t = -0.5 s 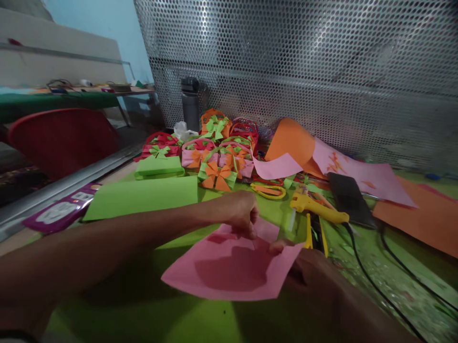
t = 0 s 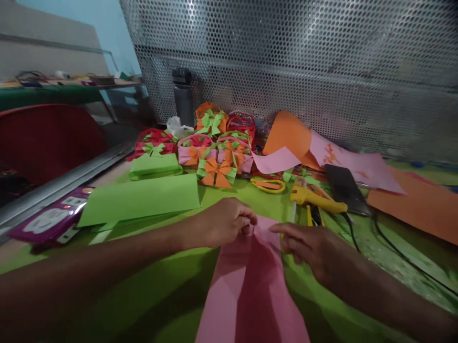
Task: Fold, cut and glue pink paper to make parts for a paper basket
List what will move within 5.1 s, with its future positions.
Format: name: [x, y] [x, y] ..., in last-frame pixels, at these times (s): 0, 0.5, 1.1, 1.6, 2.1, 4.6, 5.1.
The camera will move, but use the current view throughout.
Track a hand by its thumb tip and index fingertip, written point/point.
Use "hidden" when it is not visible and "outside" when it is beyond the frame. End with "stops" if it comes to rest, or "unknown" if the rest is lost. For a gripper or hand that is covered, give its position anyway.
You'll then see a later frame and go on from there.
folded pink paper sheet: [250, 286] [253, 301] [243, 294] [243, 288] [242, 291] [251, 287] [258, 279]
left hand: [247, 222]/[254, 235] [241, 220]/[250, 229] [223, 241]/[220, 243] [218, 248]/[210, 248] [212, 250]/[203, 248] [237, 226]/[224, 219] [250, 205]/[229, 212]
right hand: [287, 243]/[266, 243] [259, 245]/[254, 250] [254, 248]/[253, 249] [253, 250]/[258, 251] [243, 257]/[244, 251] [238, 245]/[235, 221] [244, 237]/[243, 214]

